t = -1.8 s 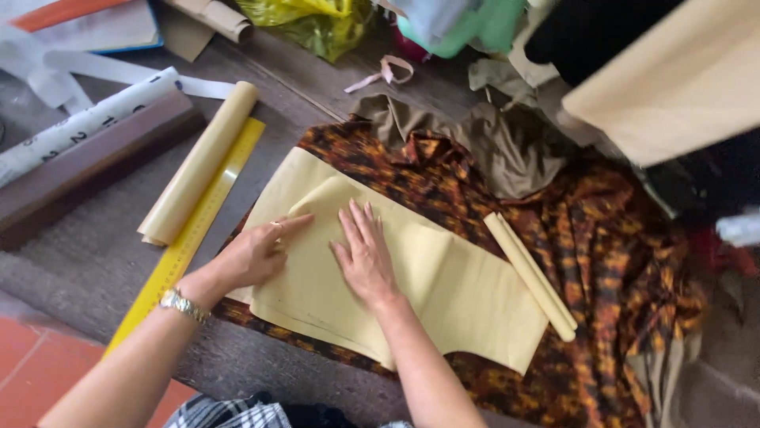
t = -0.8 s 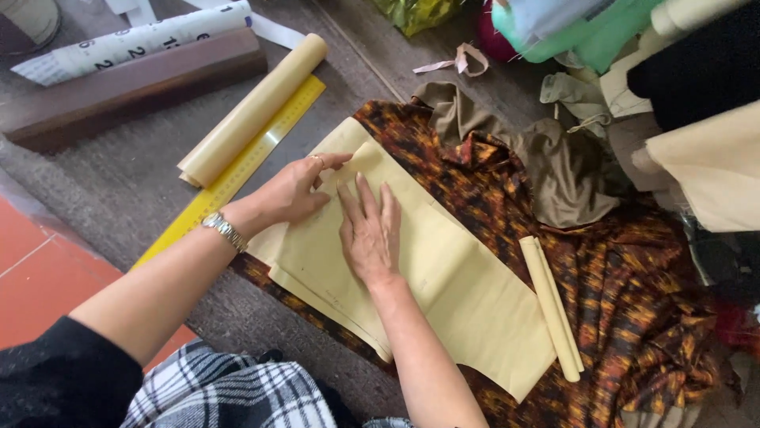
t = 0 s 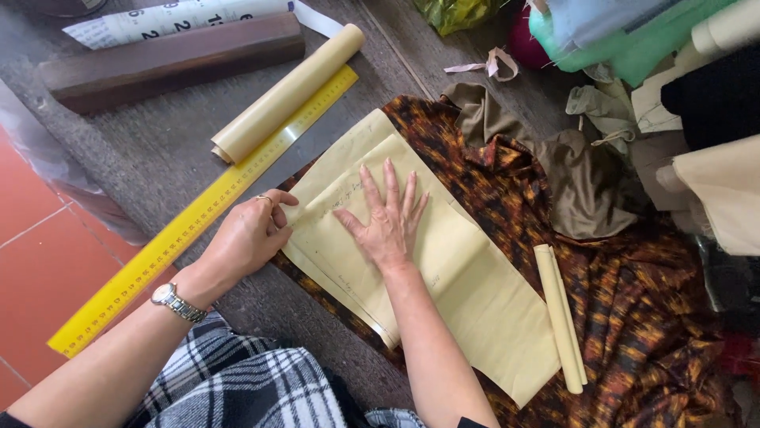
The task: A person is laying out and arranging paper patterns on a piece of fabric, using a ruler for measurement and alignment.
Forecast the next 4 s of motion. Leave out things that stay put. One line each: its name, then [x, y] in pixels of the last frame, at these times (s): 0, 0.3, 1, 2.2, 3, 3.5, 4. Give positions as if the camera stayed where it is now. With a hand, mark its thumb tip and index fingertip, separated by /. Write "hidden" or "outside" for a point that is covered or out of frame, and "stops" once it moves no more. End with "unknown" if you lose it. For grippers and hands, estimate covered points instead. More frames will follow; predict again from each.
long yellow ruler: [209, 207] [209, 207] [228, 189] [260, 242] [261, 237] stops
left hand: [291, 232]/[287, 222] [269, 220]/[272, 197] [241, 205]/[219, 173] [243, 254]/[254, 226] [258, 242]/[264, 217] stops
right hand: [335, 213]/[363, 168] [332, 218]/[363, 168] [336, 216]/[364, 166] [334, 216]/[385, 164] [336, 217]/[384, 165] stops

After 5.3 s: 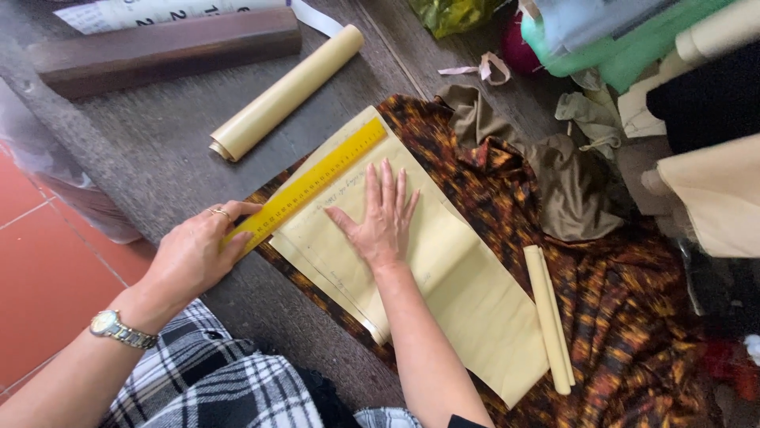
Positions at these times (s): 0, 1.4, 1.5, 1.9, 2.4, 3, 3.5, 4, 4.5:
long yellow ruler: [256, 227] [258, 226] [263, 226] [262, 234] [226, 193] [214, 210] [214, 210] [214, 210] [240, 184]
curling cream paper pattern with handwriting: [375, 235] [375, 236] [377, 237] [378, 237] [386, 243] [447, 237] [412, 261] [400, 261] [399, 248]
left hand: [245, 239]/[257, 212] [248, 239]/[257, 212] [250, 239]/[257, 214] [253, 242]/[258, 216] [216, 200]/[221, 177] [358, 315]/[377, 304] [356, 269]/[388, 248] [348, 251]/[378, 232] [259, 229]/[247, 190]
right hand: [323, 212]/[368, 166] [349, 210]/[367, 182] [363, 219]/[369, 197] [424, 322]/[399, 281] [434, 280]/[423, 273] [464, 248]/[469, 243] [436, 275]/[479, 269] [407, 245]/[416, 212] [353, 231]/[389, 180]

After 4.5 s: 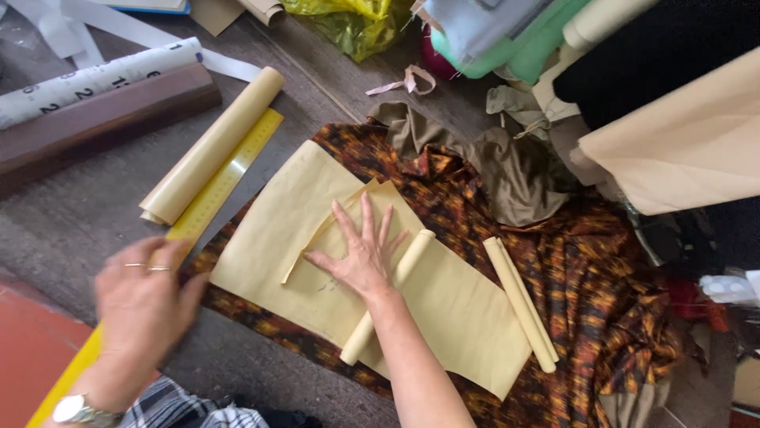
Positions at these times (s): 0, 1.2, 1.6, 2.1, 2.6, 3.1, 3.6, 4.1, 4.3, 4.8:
long yellow ruler: [182, 238] [188, 363] [181, 360] [216, 331] [256, 291] [266, 279] [266, 277] [265, 272] [260, 274] [255, 281]
left hand: [211, 277]/[191, 242] [137, 413]/[141, 367] [155, 397]/[157, 346] [194, 365]/[198, 312] [244, 309]/[250, 270] [257, 292]/[258, 259] [257, 289]/[259, 255] [258, 289]/[265, 257] [257, 289]/[261, 260] [257, 296]/[259, 278]
right hand: [307, 257]/[334, 201] [317, 254]/[339, 199] [322, 251]/[341, 200] [320, 251]/[352, 197] [321, 240]/[355, 196] stops

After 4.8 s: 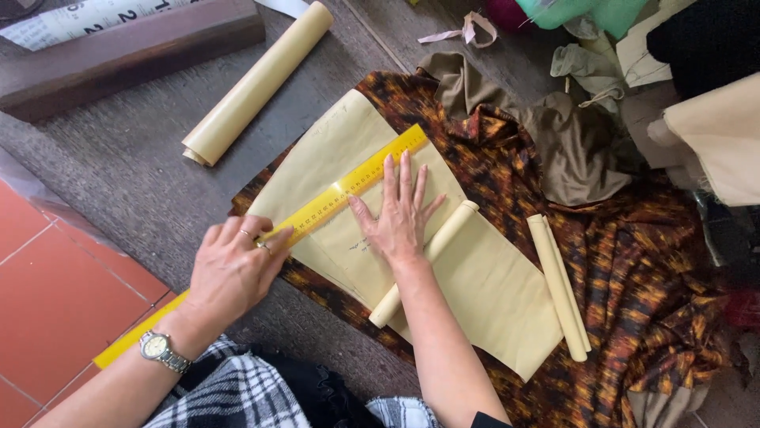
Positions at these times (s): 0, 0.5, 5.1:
long yellow ruler: [283, 235] [311, 213] hidden
curling cream paper pattern with handwriting: [382, 238] [387, 234] [434, 271]
left hand: [284, 251]/[287, 233] [304, 230]/[320, 217] unknown
right hand: [349, 197]/[389, 156] [354, 197]/[393, 154] outside

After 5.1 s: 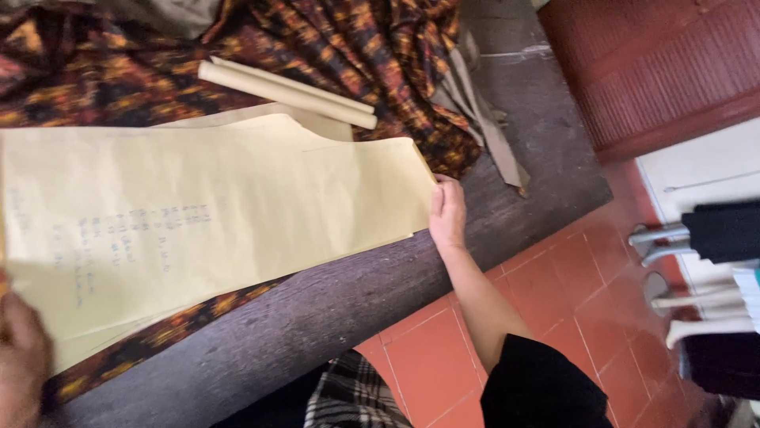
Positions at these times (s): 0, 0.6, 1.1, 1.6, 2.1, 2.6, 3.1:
curling cream paper pattern with handwriting: [214, 208] [235, 212] [231, 212] [240, 212] [240, 208] [232, 212] [233, 208]

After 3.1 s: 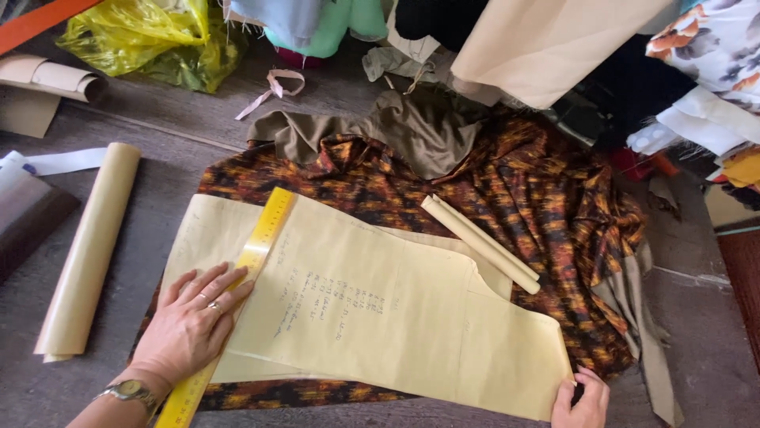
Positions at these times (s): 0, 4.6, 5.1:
curling cream paper pattern with handwriting: [399, 309] [276, 280] [276, 280]
left hand: [235, 309]/[251, 284] [247, 318]/[251, 282] [248, 318]/[252, 282]

